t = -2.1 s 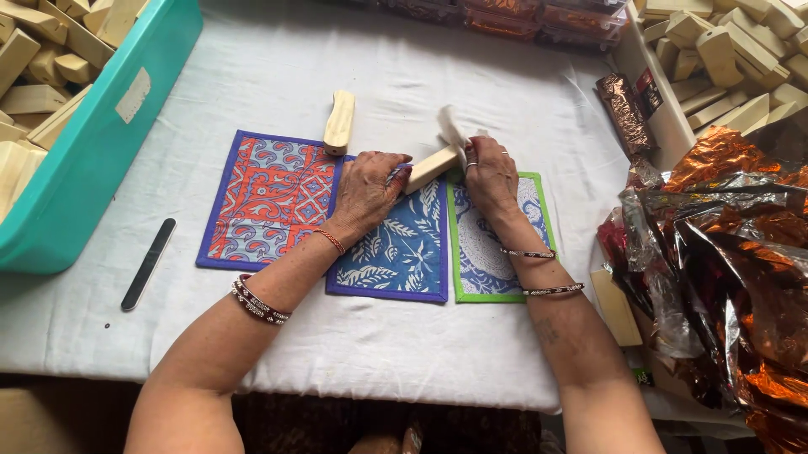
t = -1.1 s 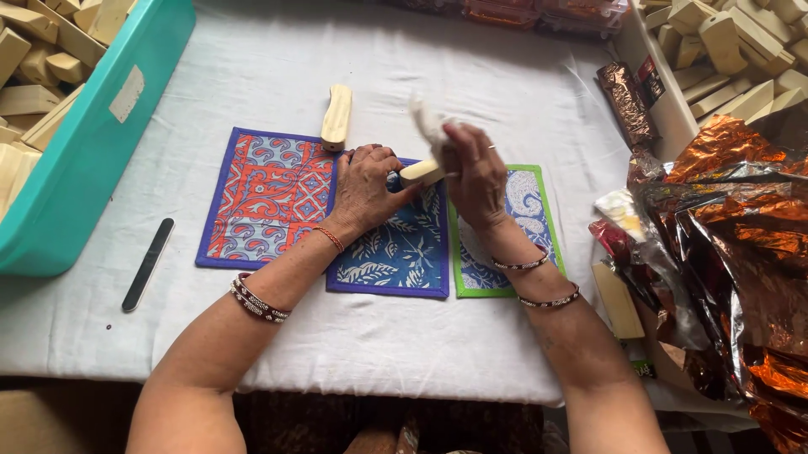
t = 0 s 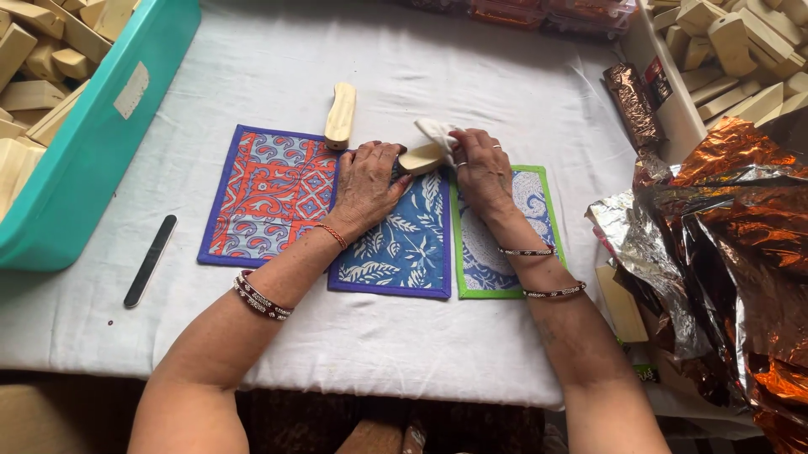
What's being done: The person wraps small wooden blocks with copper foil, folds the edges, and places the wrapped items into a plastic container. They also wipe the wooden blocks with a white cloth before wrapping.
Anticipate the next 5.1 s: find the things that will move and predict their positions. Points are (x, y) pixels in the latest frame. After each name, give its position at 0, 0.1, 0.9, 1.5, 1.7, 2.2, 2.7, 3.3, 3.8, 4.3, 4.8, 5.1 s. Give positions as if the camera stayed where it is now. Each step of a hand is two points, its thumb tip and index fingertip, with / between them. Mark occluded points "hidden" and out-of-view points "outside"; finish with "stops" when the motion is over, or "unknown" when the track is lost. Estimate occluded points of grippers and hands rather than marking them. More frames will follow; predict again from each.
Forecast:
pale wooden block: (423, 156) (427, 155) (432, 162) (411, 149) (409, 168) (417, 152) (413, 153) (424, 152) (453, 147) (424, 168) (415, 165) (397, 160)
pale wooden block: (340, 115) (340, 115) (340, 115) (340, 115) (340, 115) (383, 133) (405, 165) (414, 163) (407, 163) (399, 167) (398, 175) hidden
white cloth: (437, 135) (452, 127) (454, 118) (478, 126) (497, 151) stops
left hand: (411, 181)/(400, 150) (414, 185)/(402, 153) (417, 178)/(402, 175) (397, 151)/(377, 144) (369, 139)/(356, 127) (371, 152)/(362, 114) (404, 181)/(388, 117) (399, 169)/(399, 137) (398, 154)/(387, 141) (411, 184)/(407, 139) (398, 184)/(396, 145) (408, 158)/(401, 130)
right hand: (451, 150)/(448, 135) (467, 142)/(465, 132) (469, 137)/(469, 123) (496, 140)/(503, 117) (452, 151)/(471, 113) (428, 172)/(435, 148) (436, 168)/(435, 139) (445, 180)/(451, 120) (434, 158)/(467, 121) (414, 185)/(443, 152) (422, 179)/(430, 160) (392, 211)/(390, 179)

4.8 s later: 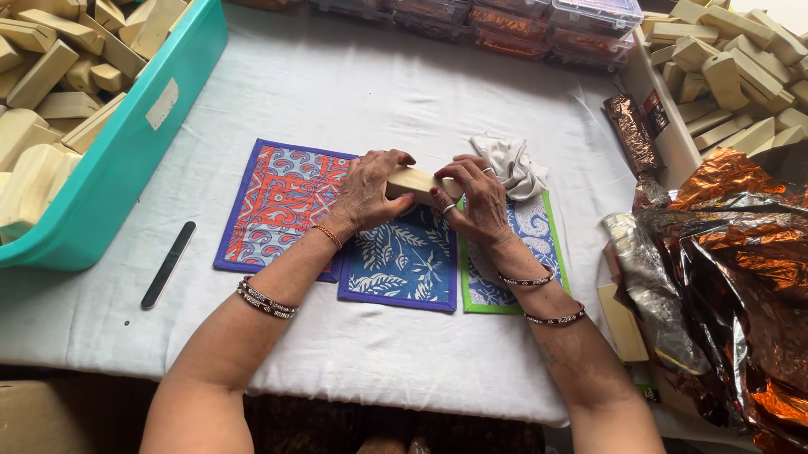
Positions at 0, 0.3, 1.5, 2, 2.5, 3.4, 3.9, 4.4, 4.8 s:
pale wooden block: (427, 180) (410, 175) (447, 187) (433, 178) (421, 169) (424, 183) (421, 179) stops
left hand: (409, 198)/(408, 161) (421, 173)/(415, 146) (453, 214)/(437, 204) (437, 212)/(436, 172) (398, 200)/(400, 142) (412, 181)/(407, 170) (400, 201)/(418, 167) (406, 201)/(412, 165) (412, 197)/(414, 166)
right hand: (433, 194)/(441, 176) (403, 224)/(403, 193) (403, 228)/(394, 212) (412, 217)/(401, 193) (432, 189)/(434, 166) (442, 174)/(435, 175) (428, 205)/(428, 170) (428, 205)/(421, 165) (439, 208)/(431, 172)

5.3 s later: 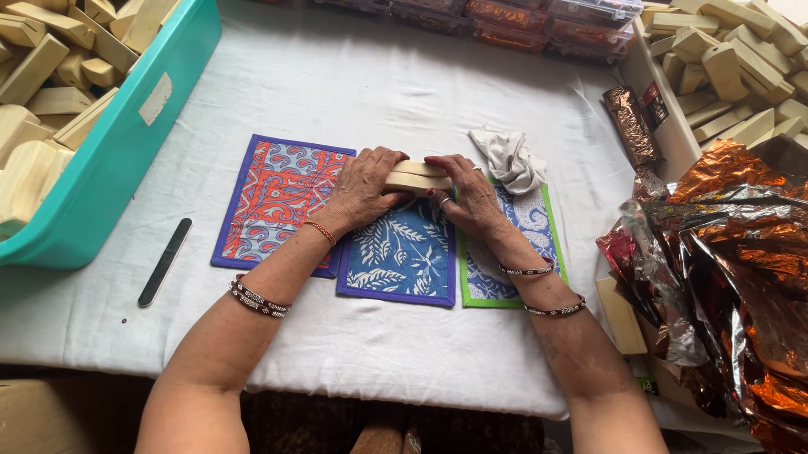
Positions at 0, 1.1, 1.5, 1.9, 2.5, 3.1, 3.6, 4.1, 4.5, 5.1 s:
white cloth: (509, 158) (509, 158) (509, 158) (509, 158) (509, 158) (509, 158) (509, 158) (509, 158) (491, 142) (584, 168)
copper foil sheet: hidden hidden hidden hidden (748, 283) (757, 247) (389, 122) (373, 104) (344, 115) (340, 82)
left hand: (408, 198)/(403, 159) (418, 191)/(417, 148) (418, 196)/(422, 153) (419, 199)/(425, 157) (422, 200)/(424, 159) (420, 200)/(424, 156) (415, 186)/(414, 144) (409, 183)/(406, 152) (366, 132)/(371, 134) (360, 156)/(363, 134)
right hand: (431, 194)/(428, 160) (415, 199)/(431, 147) (426, 199)/(431, 168) (580, 235)/(586, 217) (715, 292)/(754, 273) outside (448, 197)/(439, 191) (423, 192)/(413, 184) (488, 164)/(492, 145) (462, 163)/(486, 126)

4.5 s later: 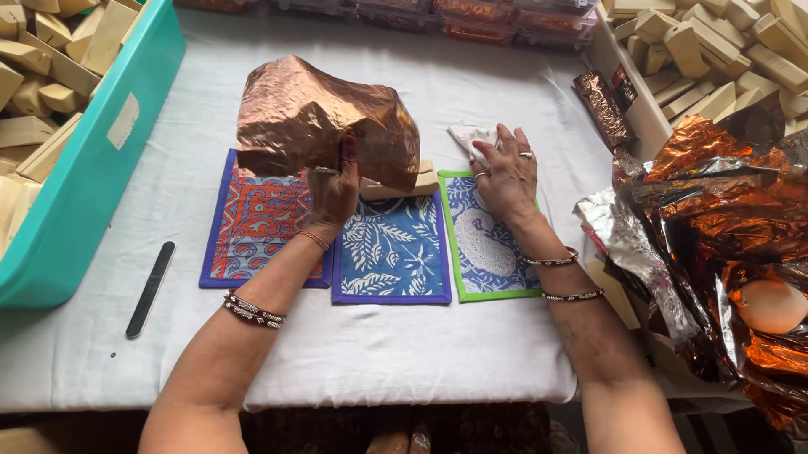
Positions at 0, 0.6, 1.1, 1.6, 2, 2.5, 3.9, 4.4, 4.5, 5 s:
pale wooden block: (420, 168) (420, 168) (420, 164) (459, 124) (430, 147) (435, 148) (453, 151) (460, 146) (463, 140) (446, 138)
pale wooden block: (404, 187) (404, 187) (414, 175) (448, 132) (420, 155) (425, 159) (434, 154) (439, 148) (442, 142) (427, 142)
white cloth: (477, 141) (569, 160) stops
copper foil sheet: (328, 126) (321, 93) (354, 119) (377, 159) (357, 165) (356, 169) (368, 175) (374, 165) (386, 159) (387, 160)
left hand: (353, 142)/(357, 143) (347, 165)/(348, 144) (378, 178)/(380, 169) (428, 224)/(415, 166) (424, 217)/(390, 179) (352, 206)/(375, 183) (385, 232)/(395, 194) (413, 198)/(405, 185) (440, 186)/(424, 160) (426, 220)/(424, 182)
right hand: (475, 163)/(477, 144) (449, 164)/(469, 126) (425, 201)/(427, 159) (457, 158)/(483, 130) (440, 175)/(454, 142) (442, 181)/(454, 150) (447, 169)/(463, 145) (450, 167)/(470, 142) (452, 162)/(473, 137) (442, 164)/(461, 132)

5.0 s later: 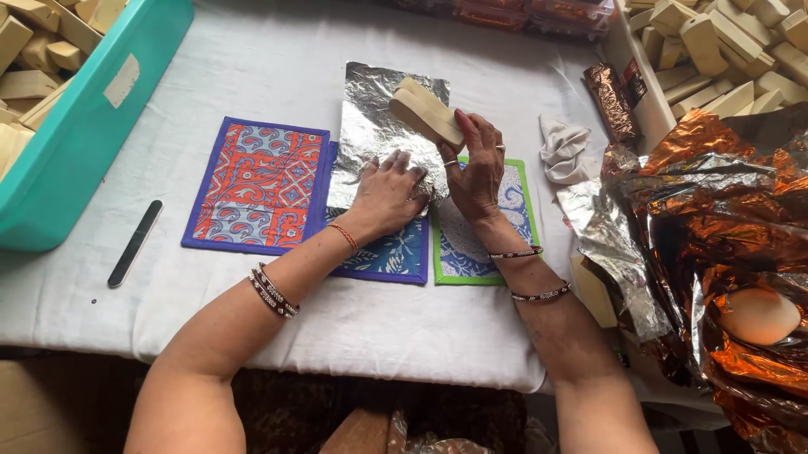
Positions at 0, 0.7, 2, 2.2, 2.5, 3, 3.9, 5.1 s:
pale wooden block: (432, 107) (400, 159) (391, 155) (390, 155) (392, 159) hidden hidden hidden
pale wooden block: (423, 119) (398, 173) (389, 166) (390, 166) (391, 165) hidden hidden hidden
copper foil sheet: (385, 136) (382, 134) (382, 118) (384, 119) (382, 126) (384, 134) stops
left hand: (420, 201)/(420, 162) (388, 138)/(367, 115) (360, 170)/(366, 159) (363, 170)/(370, 158) (365, 164)/(373, 157) (367, 151)/(362, 155) (384, 184)/(389, 162) (382, 181)/(389, 161)
right hand: (438, 143)/(459, 112) (416, 186)/(413, 152) (398, 206)/(398, 153) (415, 190)/(404, 153) (415, 177)/(409, 159) (425, 160)/(421, 159) (460, 143)/(459, 138) (445, 204)/(436, 145)

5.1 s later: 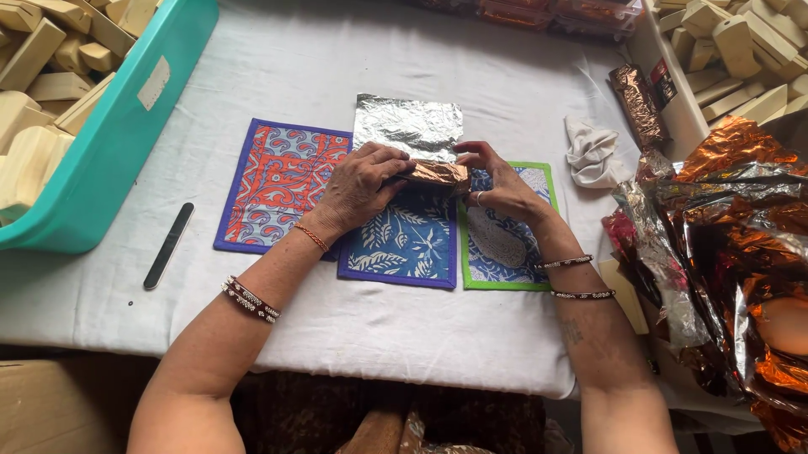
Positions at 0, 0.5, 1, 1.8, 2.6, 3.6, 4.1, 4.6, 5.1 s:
copper foil sheet: (409, 143) (407, 143) (406, 147) (406, 148) (411, 160) (410, 171) (410, 175) (411, 178) (415, 168)
left hand: (404, 186)/(411, 166) (402, 182)/(410, 164) (394, 157)/(397, 150) (389, 189)/(397, 155) (392, 163)/(389, 160) (392, 167)/(393, 161) (400, 189)/(395, 164) (395, 175)/(392, 163) (399, 180)/(400, 160)
right hand: (467, 209)/(458, 149) (442, 185)/(440, 169) (447, 164)/(439, 157) (428, 194)/(433, 158) (443, 169)/(435, 163) (440, 162)/(434, 157) (438, 180)/(437, 161) (438, 175)/(434, 168) (447, 166)/(443, 150)

